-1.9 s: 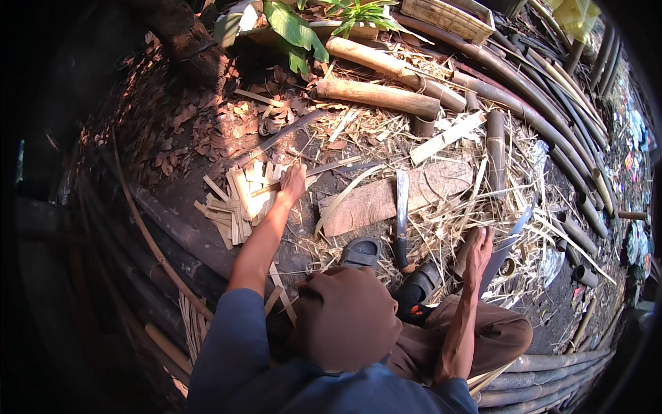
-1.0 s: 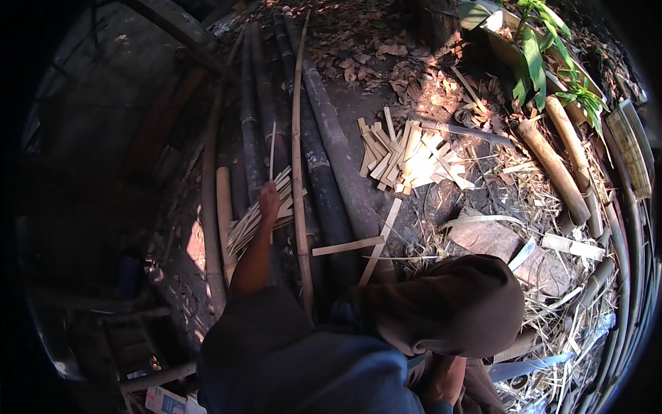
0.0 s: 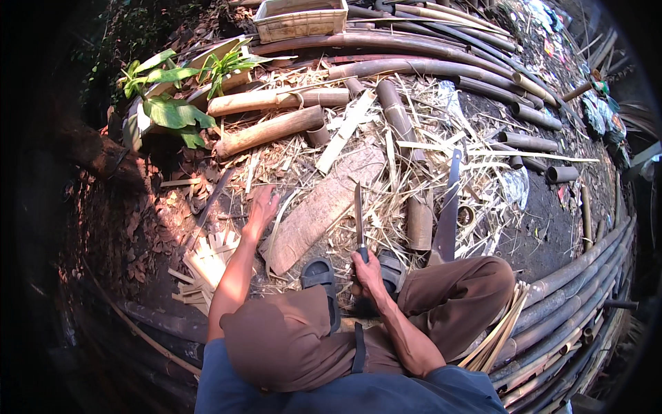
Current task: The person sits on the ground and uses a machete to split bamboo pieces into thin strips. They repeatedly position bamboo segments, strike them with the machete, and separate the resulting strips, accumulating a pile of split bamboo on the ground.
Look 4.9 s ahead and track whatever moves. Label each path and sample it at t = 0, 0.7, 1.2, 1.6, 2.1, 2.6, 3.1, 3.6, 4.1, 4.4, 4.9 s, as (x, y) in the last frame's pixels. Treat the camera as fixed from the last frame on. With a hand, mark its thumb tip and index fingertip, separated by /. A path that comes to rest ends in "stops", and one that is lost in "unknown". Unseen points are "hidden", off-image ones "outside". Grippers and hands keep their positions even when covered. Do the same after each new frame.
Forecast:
machete with black handle: (359, 223) (357, 225) (364, 232) (355, 233) (266, 216) (268, 212) (304, 216) (335, 161) (365, 208) (347, 236) (336, 211)
split bamboo piece with brown skin: (345, 130) (347, 131) (308, 181) (284, 182) (306, 199) (311, 189) (316, 197) (329, 176) (301, 191) (284, 182) (290, 199)
left hand: (276, 196)/(273, 186) (323, 154)/(321, 155) (300, 158)/(309, 148) (287, 183)/(286, 181) (312, 203)/(308, 190) (317, 199)/(315, 188) (285, 206)/(268, 186) (339, 143)/(329, 144) (311, 179)/(307, 180) (286, 189)/(277, 181) (289, 212)/(282, 212)
right hand: (352, 253)/(355, 257) (337, 269)/(341, 272) (351, 260)/(355, 263) (361, 258)/(364, 256) (334, 236)/(331, 216) (330, 242)/(337, 217) (338, 228)/(344, 224) (352, 199)/(355, 189) (376, 238)/(382, 232) (352, 263)/(361, 261) (338, 245)/(344, 246)

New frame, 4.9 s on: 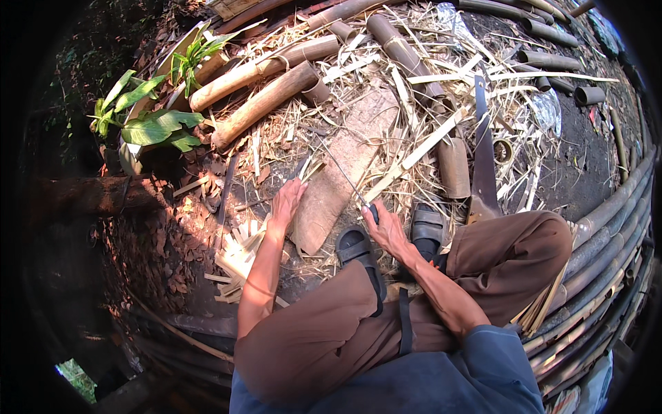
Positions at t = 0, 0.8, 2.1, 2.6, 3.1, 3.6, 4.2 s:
machete with black handle: (350, 182) (334, 157) (362, 180) (331, 205) (330, 196) (351, 187) (295, 189)
split bamboo piece with brown skin: (302, 171) (297, 172) (289, 174) (302, 202) (292, 188) (293, 189) (288, 187)
left hand: (305, 185)/(298, 187) (308, 186)/(302, 187) (214, 155)/(230, 142) (203, 203)/(244, 212) (211, 179)/(229, 185) (217, 186)/(237, 188) (216, 182)/(219, 177)
right hand: (366, 210)/(373, 209) (354, 197)/(357, 196) (380, 229)/(389, 218) (345, 224)/(352, 230) (342, 216)/(350, 224) (361, 209)/(365, 221) (323, 227)/(331, 227)

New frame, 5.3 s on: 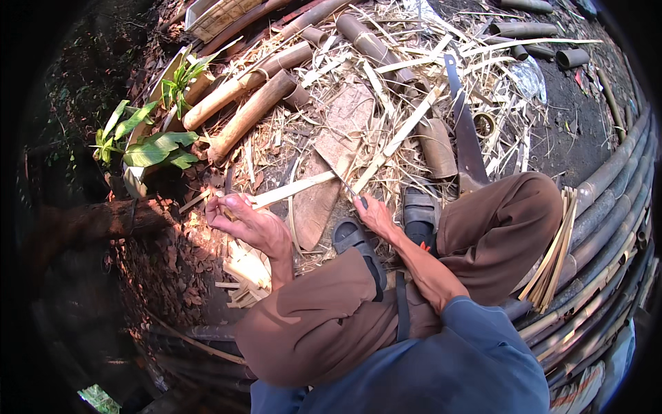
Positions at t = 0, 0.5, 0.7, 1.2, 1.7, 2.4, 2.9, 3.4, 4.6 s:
machete with black handle: (338, 176) (301, 183) (279, 195) (301, 184) (322, 185) (340, 171) (341, 173) (291, 198) (277, 198)
split bamboo piece with brown skin: (279, 194) (279, 194) (277, 198) (276, 195) (274, 196) (246, 171) (263, 180) (268, 194) (271, 195)
left hand: (224, 202)/(219, 198) (207, 208)/(223, 209) (205, 209)/(219, 209) (205, 210)/(224, 216) (201, 207)/(216, 208) (248, 181)/(256, 167) (273, 181)/(275, 177) (201, 202)/(224, 195) (198, 209)/(225, 209)
right hand: (355, 199)/(359, 203) (322, 211)/(333, 212) (315, 219)/(326, 218) (331, 208)/(341, 211) (345, 206)/(353, 204) (357, 193)/(359, 209) (358, 195)/(363, 207) (319, 217)/(329, 221) (317, 219)/(326, 218)

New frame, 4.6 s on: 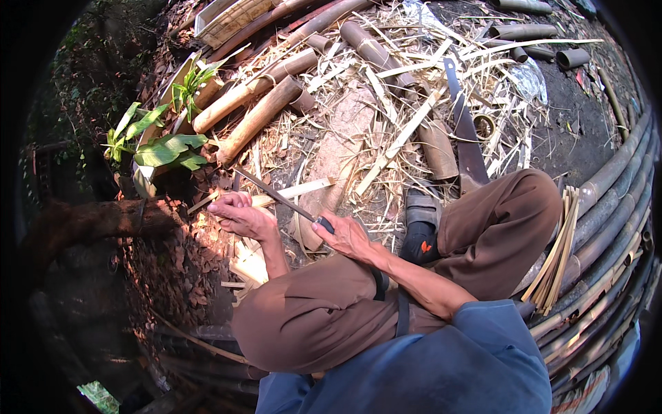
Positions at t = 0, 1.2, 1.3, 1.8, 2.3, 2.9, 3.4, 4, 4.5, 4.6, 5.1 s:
machete with black handle: (283, 200) (313, 198) (338, 189) (346, 198) (358, 180) (337, 141) (314, 148) (301, 160) (292, 153) (281, 155) (273, 157)
split bamboo piece with brown skin: (277, 196) (276, 197) (275, 195) (275, 189) (278, 190) (285, 169) (307, 172) (323, 175) (320, 177) (314, 180) (313, 184)
left hand: (206, 206)/(233, 207) (216, 204)/(236, 203) (217, 203)/(236, 203) (209, 196)/(219, 178) (228, 179)/(235, 170) (282, 170)/(291, 149) (294, 174)/(316, 170) (312, 176)/(332, 172) (306, 175)/(330, 176) (303, 176)/(329, 174) (301, 188)/(322, 182)
right hand: (321, 221)/(331, 221) (344, 215)/(353, 218) (348, 215)/(356, 217) (359, 217)/(365, 217) (367, 199)/(373, 208) (353, 202)/(354, 157) (341, 189)/(333, 170) (331, 191)/(329, 206) (327, 201)/(317, 179) (323, 208)/(313, 179) (315, 214)/(306, 182)

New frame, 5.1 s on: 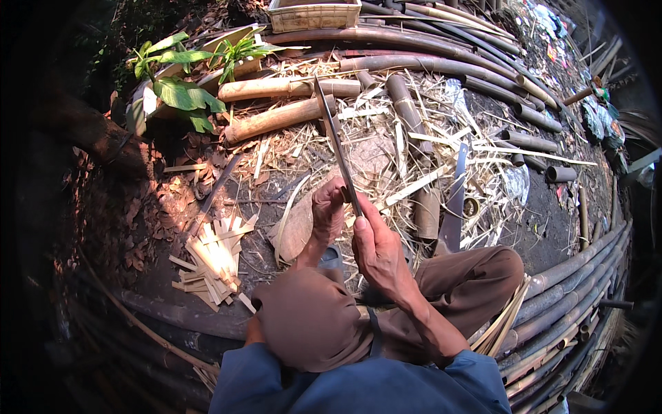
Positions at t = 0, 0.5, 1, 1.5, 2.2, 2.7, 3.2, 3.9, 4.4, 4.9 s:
machete with black handle: (340, 155) (310, 194) (307, 203) (345, 204) (332, 197) (341, 202) (322, 183) (328, 200) (326, 200) (333, 210)
split bamboo piece with brown skin: (344, 195) (306, 201) (289, 198) (302, 189) (295, 185) (300, 179) (291, 175) stops
left hand: (337, 193)/(348, 196) (276, 199)/(288, 208) (239, 198)/(252, 210) (240, 184)/(253, 200) (234, 165)/(244, 181) (243, 160)/(252, 179) (226, 148)/(233, 168) (228, 159)/(237, 175) (230, 164)/(239, 182) (241, 156)/(244, 165)
right hand: (358, 219)/(355, 190) (324, 229)/(328, 234) (328, 236)/(329, 246) (336, 226)/(335, 241) (343, 222)/(341, 235) (338, 227)/(337, 238) (337, 222)/(336, 227) (340, 230)/(338, 234) (337, 233)/(337, 238) (346, 233)/(347, 242)

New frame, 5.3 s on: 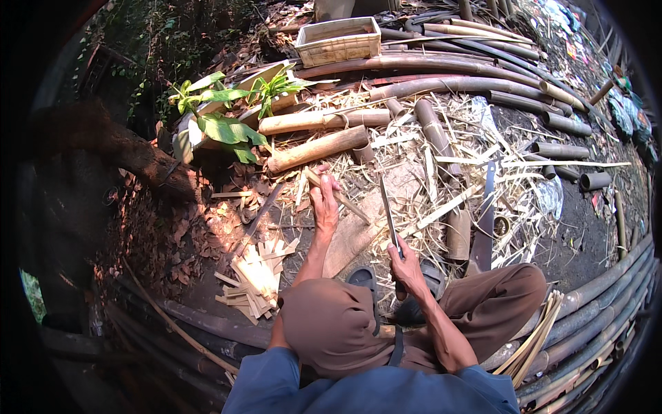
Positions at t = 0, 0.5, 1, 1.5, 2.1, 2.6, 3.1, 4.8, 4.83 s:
machete with black handle: (390, 220) (410, 202) (390, 198) (387, 202) (371, 185) (375, 186) (354, 178) (398, 185) (400, 186)
split bamboo piece with brown skin: (337, 195) (354, 190) (386, 212) (387, 213) (379, 206) (382, 212) (352, 209) (394, 182) (395, 182)
left hand: (326, 177)/(326, 167) (355, 190)/(368, 188) (376, 207)/(392, 215) (379, 210)/(393, 215) (367, 209)/(384, 215) (377, 211)/(391, 215) (315, 213)/(319, 201) (412, 155)/(404, 154) (412, 155)/(405, 154)
right hand: (390, 247)/(396, 235) (417, 230)/(414, 212) (405, 226)/(392, 240) (403, 227)/(392, 241) (392, 235)/(388, 209) (397, 238)/(394, 211) (386, 223)/(390, 197) (402, 199)/(399, 190) (402, 201)/(399, 193)

